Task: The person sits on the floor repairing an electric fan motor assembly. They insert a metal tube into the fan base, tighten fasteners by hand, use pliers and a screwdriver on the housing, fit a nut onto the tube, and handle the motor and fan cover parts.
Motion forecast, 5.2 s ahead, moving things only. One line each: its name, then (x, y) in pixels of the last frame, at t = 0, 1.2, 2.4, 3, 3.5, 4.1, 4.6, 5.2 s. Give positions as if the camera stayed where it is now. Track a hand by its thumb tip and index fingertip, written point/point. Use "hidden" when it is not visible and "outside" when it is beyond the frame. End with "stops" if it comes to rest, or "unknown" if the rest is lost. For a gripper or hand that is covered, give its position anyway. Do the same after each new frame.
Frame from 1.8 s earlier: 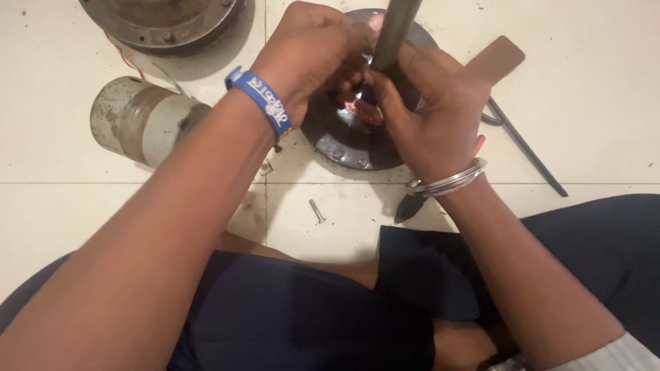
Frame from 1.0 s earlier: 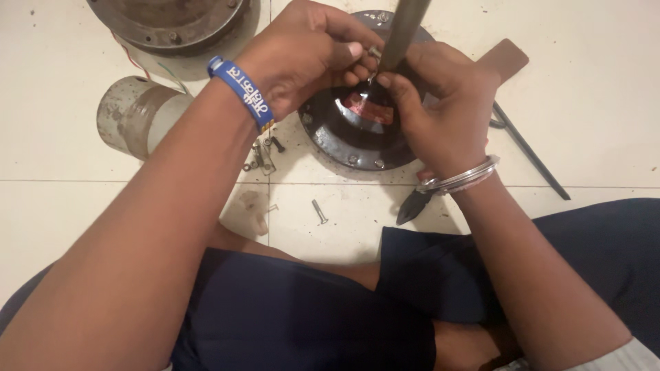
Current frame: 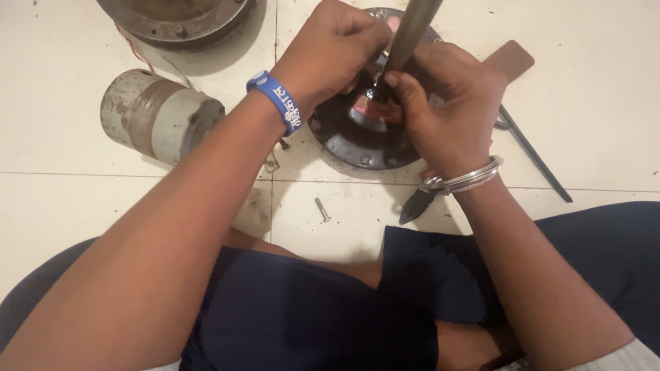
dark round fan motor with red label: (375, 103) (362, 103) (364, 102) (362, 104) (362, 104) (363, 104) (365, 105) (368, 122)
metal tube: (415, 26) (395, 26) (403, 26) (393, 27) (393, 28) (394, 28) (404, 30) (414, 38)
left hand: (396, 25)/(386, 62) (369, 40)/(373, 40) (369, 42)/(371, 45) (374, 38)/(377, 40) (374, 39)/(372, 42) (375, 41)/(375, 42) (376, 44)/(371, 45) (384, 56)/(384, 57)
right hand: (390, 73)/(397, 61) (382, 77)/(393, 57) (371, 73)/(382, 60) (371, 77)/(380, 58) (374, 77)/(382, 62) (371, 76)/(382, 53) (371, 92)/(370, 68) (376, 92)/(375, 79)

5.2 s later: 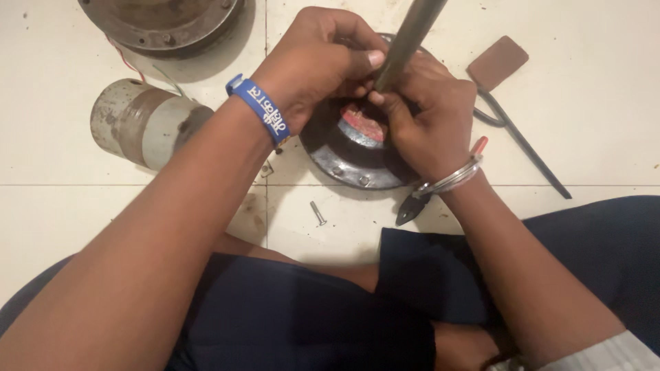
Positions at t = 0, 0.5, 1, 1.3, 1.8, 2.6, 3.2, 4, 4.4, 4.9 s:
dark round fan motor with red label: (367, 122) (368, 156) (371, 235) (372, 241) (364, 238) (362, 237) (362, 236) (360, 235) stops
metal tube: (411, 36) (403, 45) (390, 82) (385, 97) (373, 89) (365, 84) (364, 84) (361, 86) (360, 90) (355, 87)
left hand: (382, 55)/(382, 56) (370, 84)/(378, 78) (361, 160)/(379, 152) (364, 163)/(380, 161) (354, 159)/(368, 156) (352, 157)/(369, 154) (352, 157)/(376, 142) (349, 158)/(362, 154) (343, 163)/(359, 161) (339, 158)/(346, 164)
right hand: (375, 91)/(374, 78) (370, 114)/(371, 103) (366, 191)/(370, 182) (361, 197)/(369, 188) (348, 194)/(364, 192) (347, 195)/(366, 192) (347, 193)/(362, 184) (342, 196)/(353, 186) (344, 197)/(352, 183) (341, 197)/(355, 188)

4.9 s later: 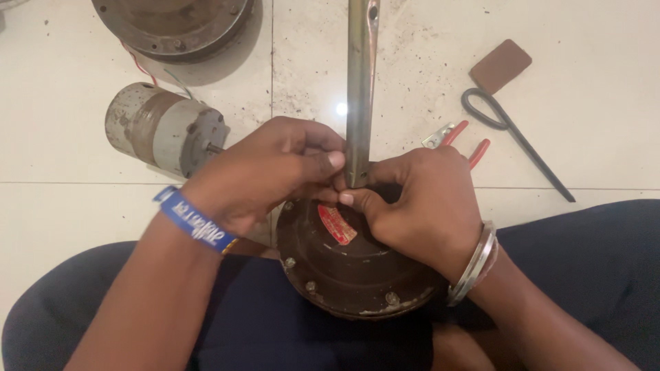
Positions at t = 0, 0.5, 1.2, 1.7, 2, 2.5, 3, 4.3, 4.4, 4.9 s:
dark round fan motor with red label: (361, 237) (365, 245) (368, 244) (362, 243) (352, 240) (356, 229) (367, 205) (373, 194) stops
metal tube: (361, 88) (366, 90) (375, 96) (380, 93) (364, 95) (370, 103) (382, 136) (407, 145) (412, 140) (432, 114)
left hand: (345, 158)/(352, 164) (364, 165)/(355, 163) (371, 168)/(359, 174) (369, 172)/(365, 173) (358, 192)/(371, 167) (352, 167)/(365, 164) (353, 158)/(366, 164) (341, 119)/(354, 143) (345, 121)/(354, 146) (356, 137)/(366, 154)
right hand: (346, 197)/(360, 188) (349, 200)/(364, 194) (407, 128)/(387, 89) (364, 142)/(363, 112) (348, 137)/(350, 112) (358, 158)/(356, 126) (364, 184)/(355, 155) (374, 197)/(379, 178) (376, 188)/(390, 183) (394, 170)/(396, 177)

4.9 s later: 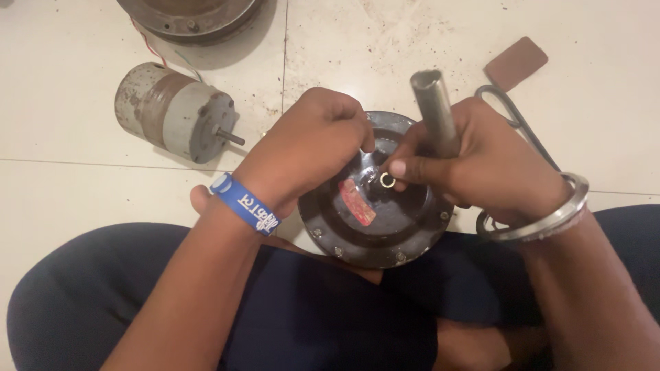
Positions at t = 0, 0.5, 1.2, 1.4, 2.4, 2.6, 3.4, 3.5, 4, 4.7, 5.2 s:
metal tube: (436, 113) (435, 125) (413, 130) (417, 126) (444, 95) (435, 119) (387, 129) (388, 131) (399, 133) (378, 122) (383, 124)
left hand: (359, 133)/(368, 152) (366, 147)/(368, 163) (392, 184)/(383, 181) (383, 176)/(374, 175) (354, 119)/(374, 125) (375, 117)/(383, 122) (364, 143)/(366, 140) (363, 143)/(367, 140) (365, 147)/(372, 141) (344, 153)/(358, 147) (351, 155)/(367, 145)
right hand: (395, 168)/(397, 175) (391, 180)/(388, 170) (399, 172)/(412, 164) (396, 172)/(405, 155) (418, 141)/(406, 113) (403, 177)/(400, 157) (370, 182)/(359, 150) (370, 184)/(362, 153) (380, 181)/(369, 156) (356, 173)/(347, 143) (362, 172)/(356, 142)

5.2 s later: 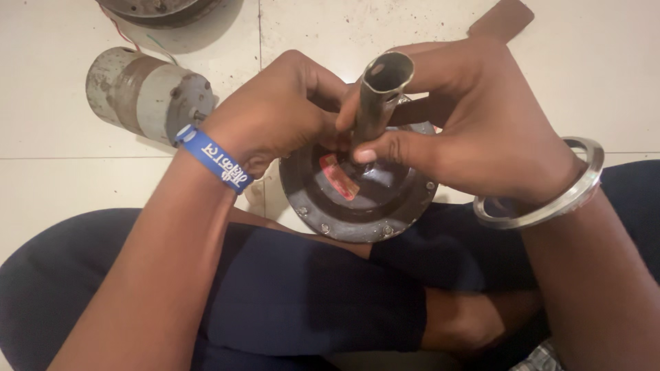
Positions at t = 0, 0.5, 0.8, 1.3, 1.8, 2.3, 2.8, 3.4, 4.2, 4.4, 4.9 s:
dark round fan motor with red label: (359, 167) (359, 167) (359, 167) (359, 167) (362, 166) (363, 166) (365, 123) (345, 78) (372, 81) stops
metal tube: (376, 103) (381, 97) (369, 106) (365, 120) (379, 95) (367, 100) (340, 35) outside outside outside outside
left hand: (347, 137)/(363, 126) (349, 131)/(362, 126) (336, 142)/(358, 137) (336, 152)/(356, 153) (364, 165)/(356, 159) (359, 165)/(352, 157) (365, 103)/(348, 88) (345, 39)/(327, 40) (391, 45)/(368, 37) (395, 46)/(369, 36) (390, 51)/(373, 42)
right hand: (358, 153)/(350, 123) (362, 147)/(351, 115) (356, 155)/(342, 128) (353, 169)/(345, 140) (403, 153)/(406, 66) (418, 168)/(413, 108) (418, 48)/(415, 34) (360, 133)/(339, 127) (303, 182)/(294, 164) (287, 162)/(286, 154) (254, 142)/(250, 133)

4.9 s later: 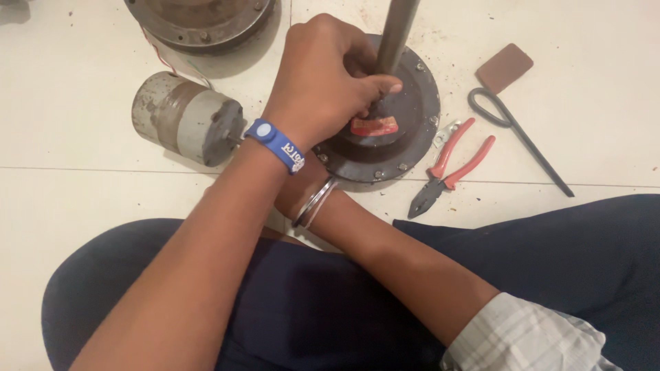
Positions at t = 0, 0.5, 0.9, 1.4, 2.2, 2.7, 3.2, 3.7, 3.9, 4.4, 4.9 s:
dark round fan motor with red label: (375, 113) (375, 115) (368, 117) (367, 119) (367, 119) (370, 123) (370, 123) (371, 124) (373, 123) (371, 124) (367, 128)
metal tube: (396, 33) (391, 35) (393, 36) (403, 40) (397, 40) (397, 45) (401, 53) (404, 51) (403, 50) (400, 55) (392, 63)
left hand: (391, 84)/(375, 75) (390, 86)/(368, 80) (382, 95)/(367, 76) (372, 102)/(371, 79) (376, 104)/(370, 98) (376, 109)/(370, 97) (378, 109)/(375, 103) (383, 109)/(379, 99) (383, 109)/(377, 98) (381, 110)/(374, 101) (377, 115)/(368, 107)
right hand: (254, 163)/(250, 155) (279, 191)/(267, 175) (392, 119)/(387, 107) (396, 105)/(393, 88) (390, 101)/(391, 85) (395, 102)/(390, 93) (394, 87)/(387, 114) (396, 92)/(389, 99) (404, 94)/(394, 95) (399, 103)/(393, 98) (392, 102)/(383, 105)

